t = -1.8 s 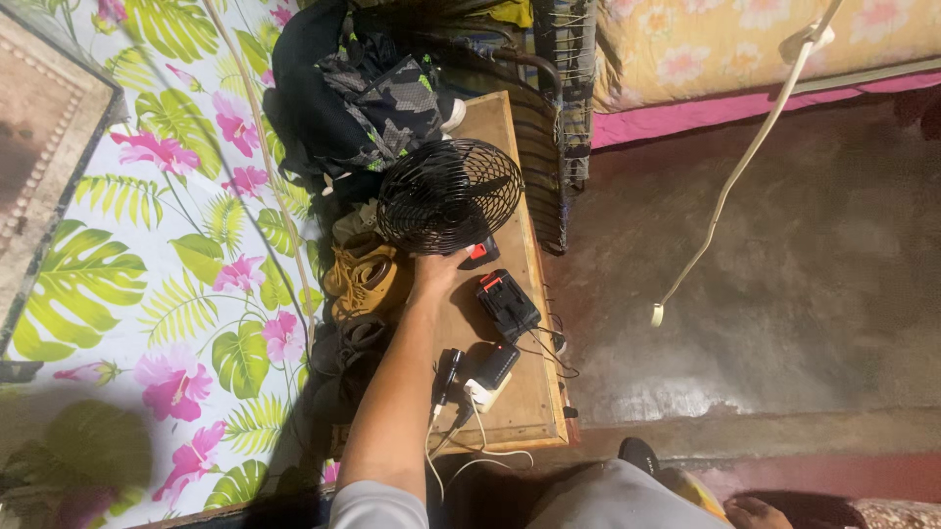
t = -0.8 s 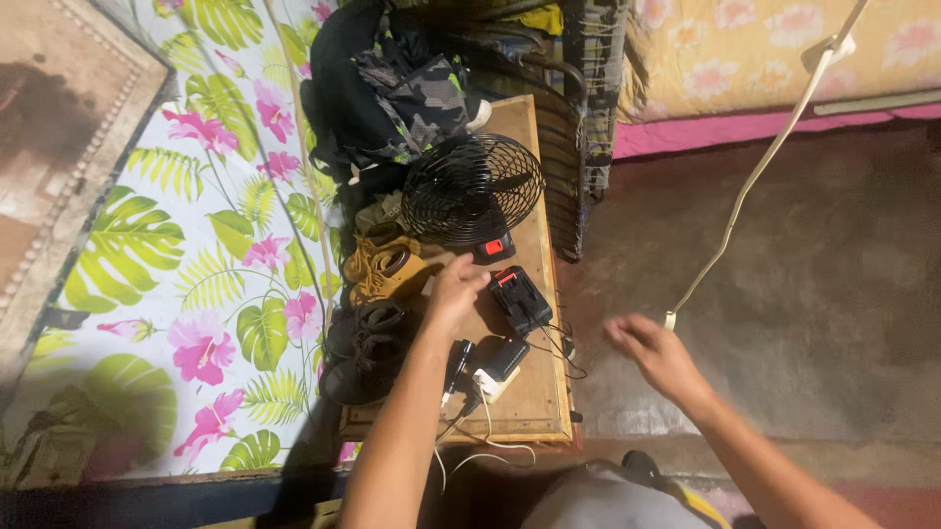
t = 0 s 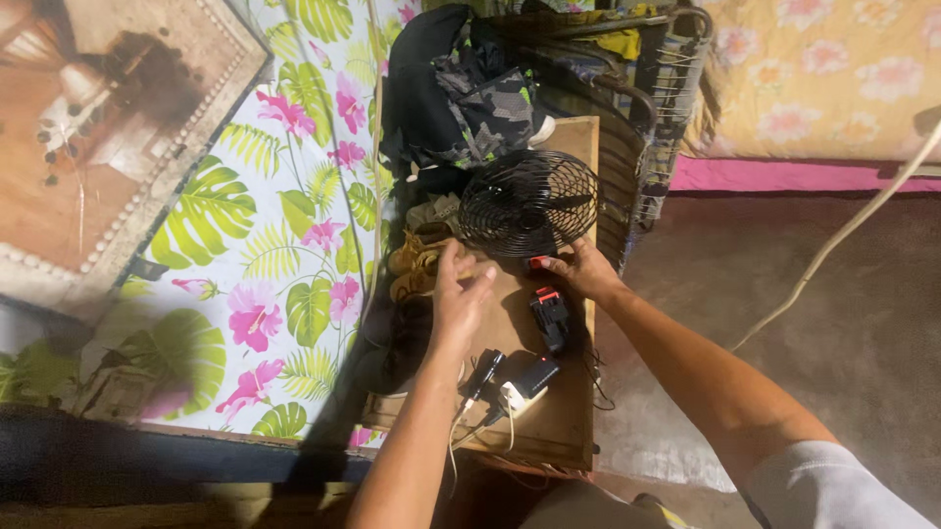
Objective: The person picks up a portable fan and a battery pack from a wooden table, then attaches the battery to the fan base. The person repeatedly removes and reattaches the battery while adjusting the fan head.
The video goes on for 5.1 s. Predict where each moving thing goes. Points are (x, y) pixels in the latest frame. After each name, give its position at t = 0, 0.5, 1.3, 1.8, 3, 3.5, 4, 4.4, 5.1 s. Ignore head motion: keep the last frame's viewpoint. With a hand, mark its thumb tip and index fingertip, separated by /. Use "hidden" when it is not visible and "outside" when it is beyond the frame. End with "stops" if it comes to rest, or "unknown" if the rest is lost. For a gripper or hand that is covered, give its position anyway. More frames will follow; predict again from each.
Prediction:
left hand: (492, 270)/(454, 241) (496, 234)/(457, 183) (491, 230)/(470, 187) (490, 236)/(473, 200) (584, 443)/(594, 427) (574, 454)/(570, 411) (573, 455)/(565, 405) (589, 451)/(563, 398) (587, 447)/(563, 398)
right hand: (543, 262)/(554, 228) (544, 259)/(545, 244) (541, 256)/(542, 240) (545, 255)/(545, 241) (607, 443)/(597, 429) (605, 468)/(587, 404) (593, 464)/(583, 405) (608, 472)/(577, 418) (619, 470)/(583, 423)

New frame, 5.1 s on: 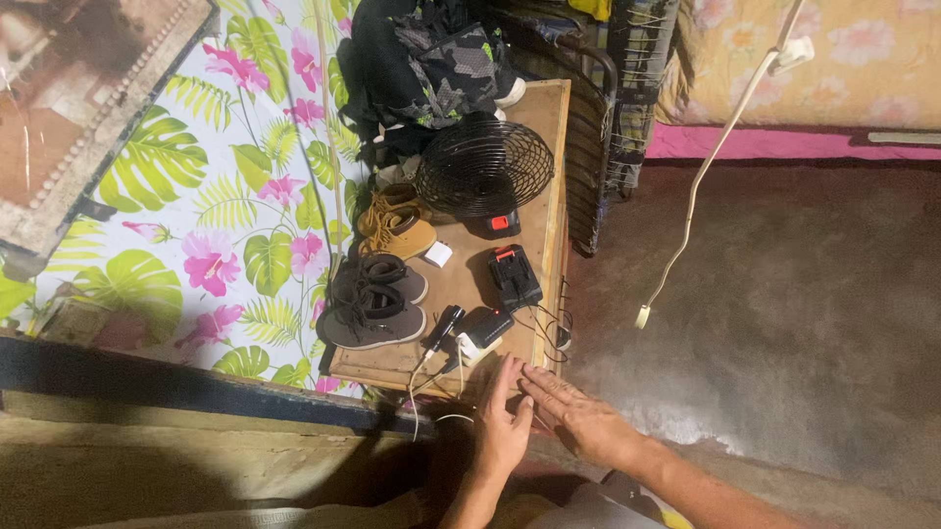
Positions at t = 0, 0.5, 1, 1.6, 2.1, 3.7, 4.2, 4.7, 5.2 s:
left hand: (528, 401)/(508, 355) (525, 403)/(515, 355) (526, 401)/(515, 354) (515, 405)/(508, 365) (515, 404)/(516, 375) (515, 387)/(522, 370) (524, 393)/(531, 377) (527, 396)/(534, 380) (479, 352)/(489, 331)
right hand: (557, 422)/(524, 378) (555, 422)/(520, 368) (554, 426)/(521, 372) (563, 381)/(541, 336) (569, 345)/(550, 301) outside (552, 373)/(551, 362) (538, 399)/(521, 374) (544, 338)/(547, 325)

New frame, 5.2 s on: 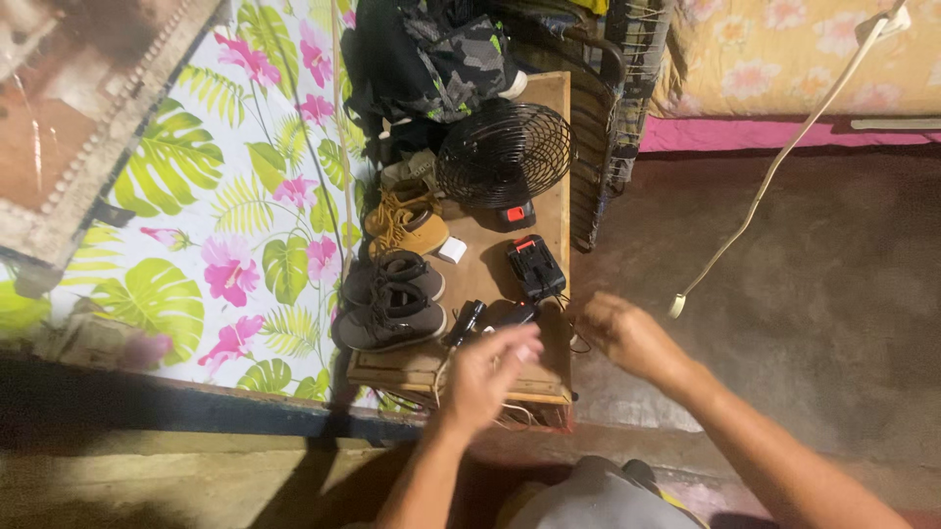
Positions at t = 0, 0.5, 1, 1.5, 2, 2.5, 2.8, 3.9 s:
left hand: (523, 351)/(531, 329) (495, 258)/(496, 243) (487, 219)/(450, 202) (492, 209)/(470, 191) (483, 192)/(465, 180) (480, 181)/(444, 192) (481, 184)/(456, 182) (484, 195)/(464, 180)
right hand: (581, 333)/(583, 320) (560, 283)/(547, 258) (563, 238)/(554, 213) (559, 233)/(553, 211) (556, 214)/(552, 195) (551, 208)/(556, 195) (552, 207)/(556, 197) (558, 215)/(556, 203)

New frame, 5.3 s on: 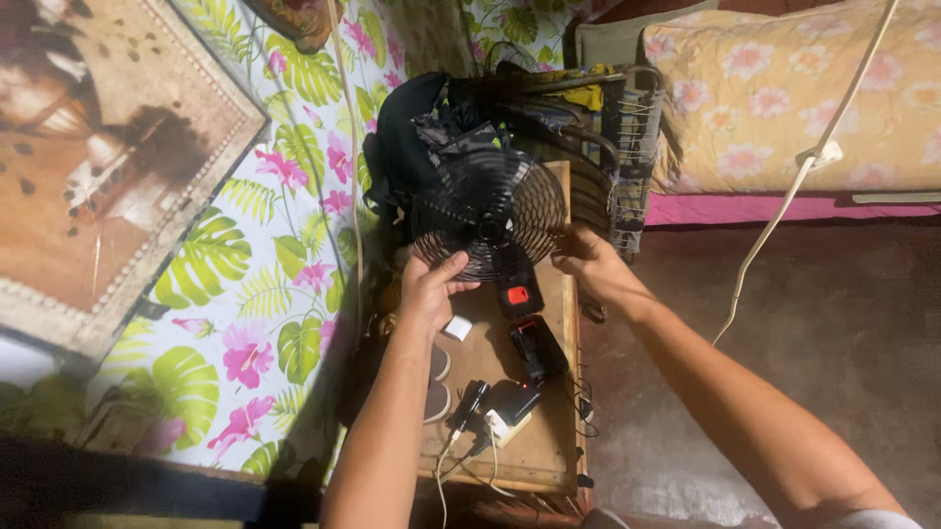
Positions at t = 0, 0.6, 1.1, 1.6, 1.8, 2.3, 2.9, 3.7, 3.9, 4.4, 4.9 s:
black portable fan with battery base: (491, 225) (513, 254) (541, 248) (542, 253) (540, 253) (518, 289) (547, 310) (604, 259) (612, 256) (612, 262) (611, 264)
left hand: (462, 253)/(454, 239) (453, 263)/(467, 254) (540, 328)/(540, 301) (541, 338)/(542, 308) (522, 340)/(521, 316) (430, 269)/(471, 257) (450, 276)/(480, 263) (560, 393)/(523, 349) (604, 420)/(549, 361) (578, 396)/(542, 370) (575, 397)/(540, 374)
right hand: (555, 260)/(555, 230) (534, 316)/(521, 315) (549, 304)/(537, 301) (549, 312)/(539, 313) (551, 315)/(541, 315) (548, 344)/(541, 327) (573, 388)/(548, 354) (581, 345)/(567, 325) (587, 338)/(577, 318) (575, 340)/(581, 282) (569, 333)/(559, 319)

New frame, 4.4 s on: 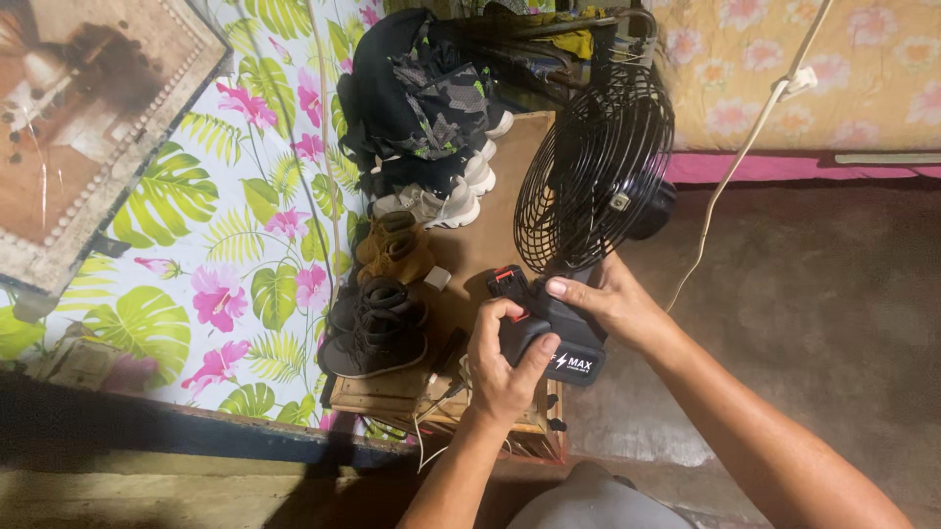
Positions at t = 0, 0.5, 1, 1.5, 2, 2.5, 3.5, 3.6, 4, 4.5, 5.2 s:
black portable fan with battery base: (591, 206) (591, 207) (589, 217) (592, 223) (609, 247) (623, 332) (615, 320) (613, 311) (610, 282) (597, 279) (592, 254)
left hand: (552, 336)/(520, 313) (549, 335)/(516, 315) (535, 333)/(513, 321) (530, 331)/(510, 317) (563, 387)/(528, 344) (578, 471)/(547, 430) (577, 454)/(543, 418) (575, 448)/(541, 412) (559, 421)/(526, 389) (546, 409)/(516, 382) (531, 373)/(508, 352)
right hand: (553, 283)/(562, 229) (548, 278)/(539, 266) (545, 280)/(543, 265) (548, 281)/(554, 269) (563, 309)/(564, 312) (576, 393)/(575, 374) (575, 376)/(570, 354) (572, 371)/(569, 348) (560, 344)/(561, 323) (553, 338)/(553, 318) (542, 314)/(547, 291)

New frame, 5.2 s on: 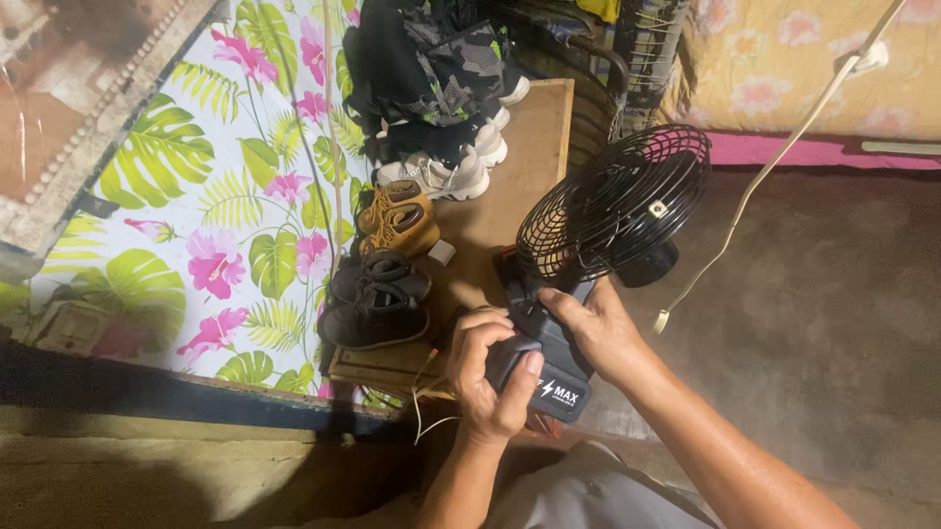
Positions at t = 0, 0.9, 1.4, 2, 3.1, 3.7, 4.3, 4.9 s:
black portable fan with battery base: (607, 234) (615, 211) (615, 200) (607, 219) (606, 231) (613, 234) (620, 232) (610, 228)
left hand: (534, 355)/(512, 332) (540, 333)/(505, 309) (539, 334)/(509, 312) (528, 341)/(505, 321) (525, 343)/(506, 325) (530, 345)/(512, 318) (546, 350)/(508, 323) (562, 348)/(516, 316)
right hand: (548, 293)/(555, 270) (550, 269)/(559, 251) (548, 266)/(553, 252) (542, 277)/(550, 255) (546, 284)/(556, 260) (551, 287)/(560, 258) (543, 303)/(546, 274) (548, 284)/(537, 279)

